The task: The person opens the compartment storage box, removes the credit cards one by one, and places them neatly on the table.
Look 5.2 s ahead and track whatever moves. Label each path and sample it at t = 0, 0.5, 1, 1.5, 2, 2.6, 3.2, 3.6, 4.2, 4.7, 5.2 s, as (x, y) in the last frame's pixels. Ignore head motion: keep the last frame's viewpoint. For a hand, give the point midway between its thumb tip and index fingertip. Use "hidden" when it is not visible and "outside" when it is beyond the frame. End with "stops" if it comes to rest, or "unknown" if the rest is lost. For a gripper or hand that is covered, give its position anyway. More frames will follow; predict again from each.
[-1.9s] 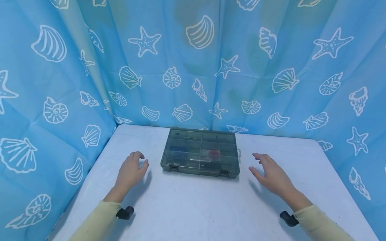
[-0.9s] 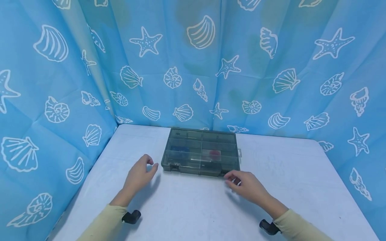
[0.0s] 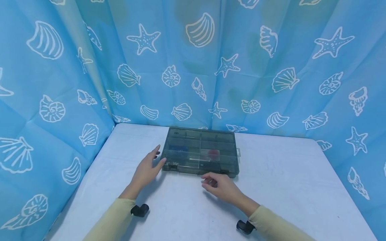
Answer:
right hand: (204, 179) (195, 176) (188, 174) (181, 172) (176, 171) (176, 168) (176, 167) (176, 171) (176, 170) (181, 171) (191, 172)

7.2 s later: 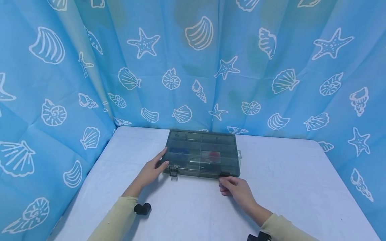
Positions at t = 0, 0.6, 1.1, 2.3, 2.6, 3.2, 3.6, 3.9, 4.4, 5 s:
translucent gray-green compartment storage box: (201, 155) (201, 154) (201, 154) (201, 154) (201, 154) (200, 154) (200, 154) (200, 155) (199, 158) (198, 163)
right hand: (222, 177) (226, 173) (226, 175) (240, 177) (242, 169) (235, 166) (236, 166) (236, 167) (235, 169) (237, 170)

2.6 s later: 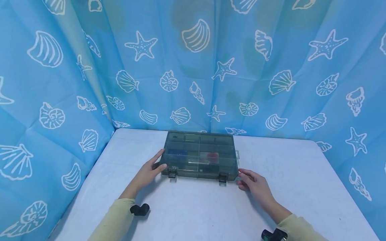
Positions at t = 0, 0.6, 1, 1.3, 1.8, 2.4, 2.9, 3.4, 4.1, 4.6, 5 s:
translucent gray-green compartment storage box: (199, 155) (199, 155) (199, 155) (198, 156) (198, 159) (197, 164) (196, 172) (195, 182) (196, 189) (196, 187) (195, 184)
left hand: (170, 155) (170, 159) (170, 159) (170, 160) (167, 162) (164, 163) (162, 163) (159, 161) (155, 155) (157, 144) (158, 138)
right hand: (241, 170) (234, 167) (234, 167) (234, 167) (234, 169) (235, 171) (239, 169) (242, 169) (245, 163) (246, 151) (244, 143)

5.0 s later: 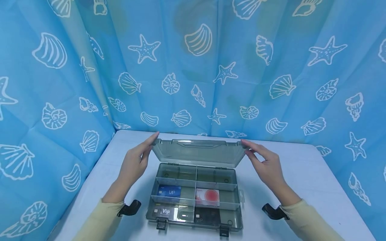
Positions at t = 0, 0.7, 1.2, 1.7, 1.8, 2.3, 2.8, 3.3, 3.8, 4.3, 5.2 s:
translucent gray-green compartment storage box: (196, 186) (196, 182) (196, 179) (196, 177) (196, 177) (196, 177) (196, 179) (195, 182) (196, 184) stops
left hand: (159, 139) (161, 133) (161, 133) (163, 139) (164, 140) (165, 146) (165, 151) (165, 155) (165, 157) (165, 158) (163, 163)
right hand: (245, 145) (242, 138) (244, 139) (240, 147) (239, 149) (237, 153) (236, 155) (235, 160) (234, 163) (234, 165) (237, 169)

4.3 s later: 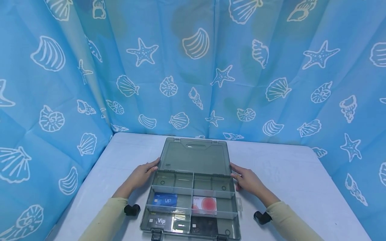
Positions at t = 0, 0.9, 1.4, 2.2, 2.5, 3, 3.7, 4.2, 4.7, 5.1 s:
left hand: (163, 160) (161, 165) (160, 169) (161, 179) (162, 182) (163, 187) stops
right hand: (232, 167) (235, 170) (236, 174) (236, 180) (234, 183) (230, 189) (227, 193) (223, 195) (219, 197) (217, 197)

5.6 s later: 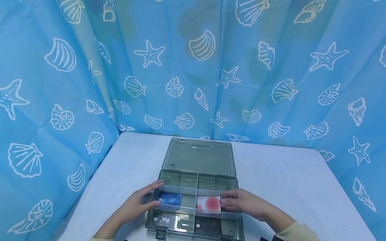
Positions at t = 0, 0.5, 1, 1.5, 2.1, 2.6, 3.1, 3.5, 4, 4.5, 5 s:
red and white card: (209, 204) (207, 202) (203, 201) (203, 202) (204, 202) (206, 202) (209, 202) (214, 201) (224, 198) (239, 195) (254, 193)
right hand: (221, 195) (220, 191) (212, 188) (206, 192) (209, 192) (211, 193) (215, 192) (221, 191) (232, 189) (246, 186) (261, 184)

